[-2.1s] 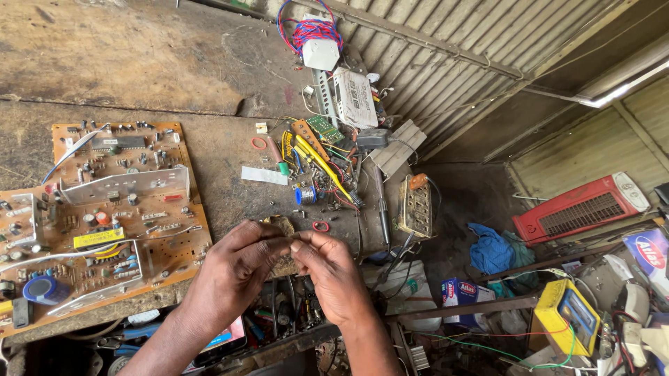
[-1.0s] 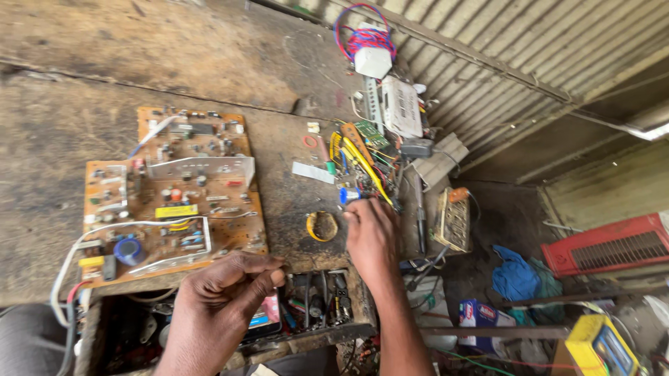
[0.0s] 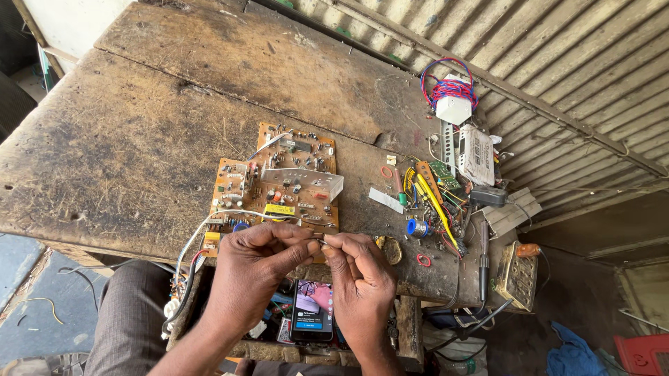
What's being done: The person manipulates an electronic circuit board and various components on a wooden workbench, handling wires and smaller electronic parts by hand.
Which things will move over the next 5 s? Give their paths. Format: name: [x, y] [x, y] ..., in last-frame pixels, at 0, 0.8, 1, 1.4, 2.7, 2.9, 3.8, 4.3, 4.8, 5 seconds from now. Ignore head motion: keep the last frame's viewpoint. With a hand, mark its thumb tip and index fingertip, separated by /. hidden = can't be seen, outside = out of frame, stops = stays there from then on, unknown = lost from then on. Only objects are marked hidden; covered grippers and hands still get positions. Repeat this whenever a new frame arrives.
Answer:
tiny metal screw: [320, 241] [322, 249] [322, 250] [319, 252] [322, 260] [319, 259] [319, 259] [316, 262] [323, 252] [322, 245]
left hand: [309, 250]/[309, 239] [312, 256]/[313, 248] [312, 255]/[310, 250] [312, 258]/[310, 254] [313, 269]/[311, 259] [313, 268]/[309, 259] [313, 269]/[307, 259] [309, 268]/[312, 257] [314, 257]/[306, 257] [319, 240]/[303, 254]
right hand: [330, 250]/[331, 238] [329, 255]/[329, 243] [328, 255]/[327, 246] [326, 250]/[323, 260] [337, 250]/[323, 271] [330, 254]/[320, 272] [326, 255]/[320, 269] [324, 261]/[320, 269] [331, 254]/[334, 250] [325, 248]/[334, 245]

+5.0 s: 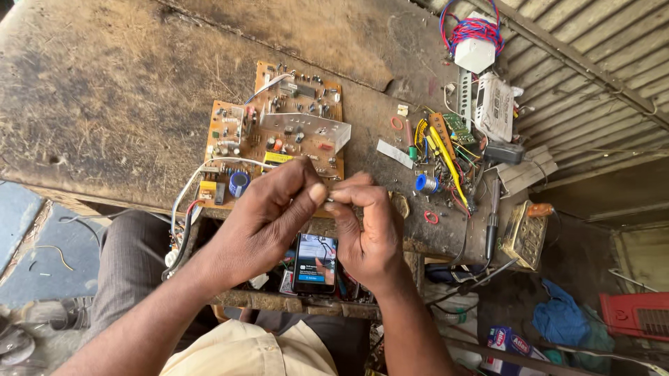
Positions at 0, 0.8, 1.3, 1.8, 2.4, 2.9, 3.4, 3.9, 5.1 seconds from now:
tiny metal screw: [327, 196] [327, 175] [330, 179] [336, 189] [329, 190] [272, 147] [290, 197] [306, 239] [290, 207]
left hand: [324, 191]/[306, 206] [321, 171]/[308, 185] [327, 171]/[309, 186] [333, 184]/[314, 207] [327, 181]/[308, 198] [276, 163]/[271, 190] [243, 162]/[250, 188] [300, 230]/[290, 239] [287, 197]/[282, 217]
right hand: [330, 200]/[341, 196] [325, 179]/[338, 175] [333, 179]/[346, 176] [339, 187]/[348, 182] [331, 189]/[341, 186] [298, 285]/[307, 259] [301, 281]/[321, 243] [307, 248]/[313, 230] [292, 219]/[295, 208]

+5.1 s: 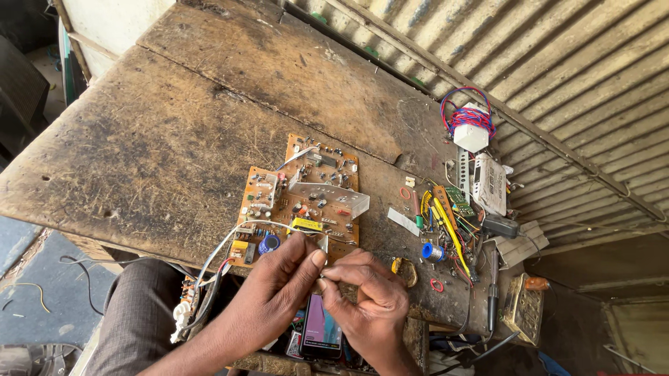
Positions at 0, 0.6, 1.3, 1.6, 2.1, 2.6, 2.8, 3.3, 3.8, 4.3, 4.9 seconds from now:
large brown circuit board: [305, 208] [305, 208] [305, 208] [305, 208] [308, 210] [291, 235] [274, 249] [262, 245] [262, 242] [266, 244] [296, 261]
tiny metal screw: [321, 270] [311, 264] [304, 293] [307, 272] hidden hidden hidden hidden hidden hidden hidden
left hand: [319, 261]/[312, 279] [311, 249]/[301, 278] [304, 287]/[299, 296] [302, 279]/[295, 294] [268, 282]/[276, 288] [211, 282]/[222, 284] [179, 289]/[188, 293] [192, 309]/[198, 309] [194, 304]/[200, 301] [209, 291]/[208, 287] [311, 251]/[312, 243]
right hand: [323, 283]/[329, 273] [314, 273]/[318, 265] [305, 299]/[313, 289] [328, 276]/[334, 272] [376, 198]/[375, 200] [366, 240]/[366, 240] [353, 252]/[350, 252] [307, 219]/[305, 213] [305, 224]/[301, 217] [310, 227]/[305, 218] [310, 231]/[306, 225]

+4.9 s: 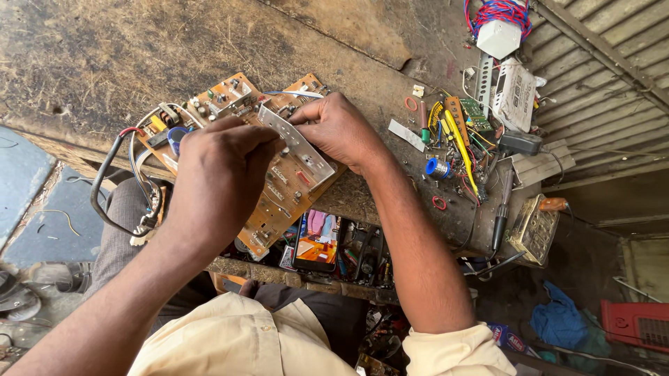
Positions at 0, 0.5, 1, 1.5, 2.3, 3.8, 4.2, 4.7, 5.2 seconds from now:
left hand: [274, 144]/[276, 136] [267, 144]/[277, 154] [261, 148]/[260, 147] [273, 144]/[262, 122] [281, 138]/[268, 130] [272, 127]/[274, 117] [278, 135]/[276, 122] [281, 141]/[276, 124] [273, 139]/[271, 125]

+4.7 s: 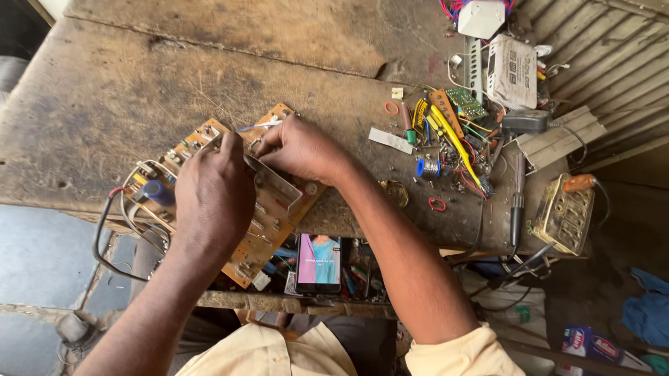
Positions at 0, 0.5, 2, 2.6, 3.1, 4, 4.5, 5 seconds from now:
left hand: [242, 169]/[232, 154] [233, 168]/[227, 156] [238, 173]/[230, 161] [236, 176]/[229, 162] [234, 173]/[230, 162] [236, 176]/[234, 160] stops

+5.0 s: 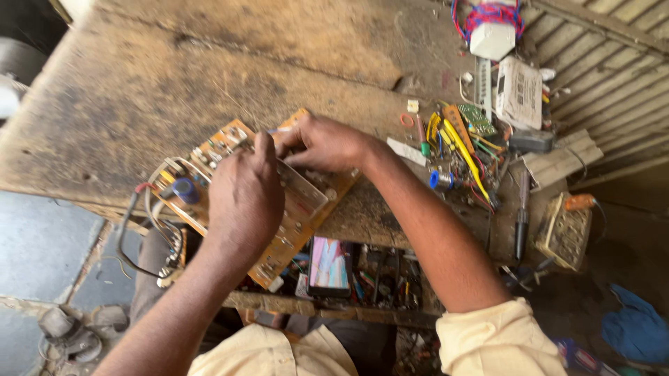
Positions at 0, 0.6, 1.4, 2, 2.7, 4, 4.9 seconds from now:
large brown circuit board: [276, 194] [264, 195] [266, 194] [266, 200] [264, 196] [261, 205] [251, 201]
left hand: [263, 178]/[259, 155] [256, 159]/[250, 153] [271, 166]/[255, 152] [276, 171]/[265, 164] [277, 166]/[265, 161] [271, 168]/[262, 163] [264, 164]/[255, 165]

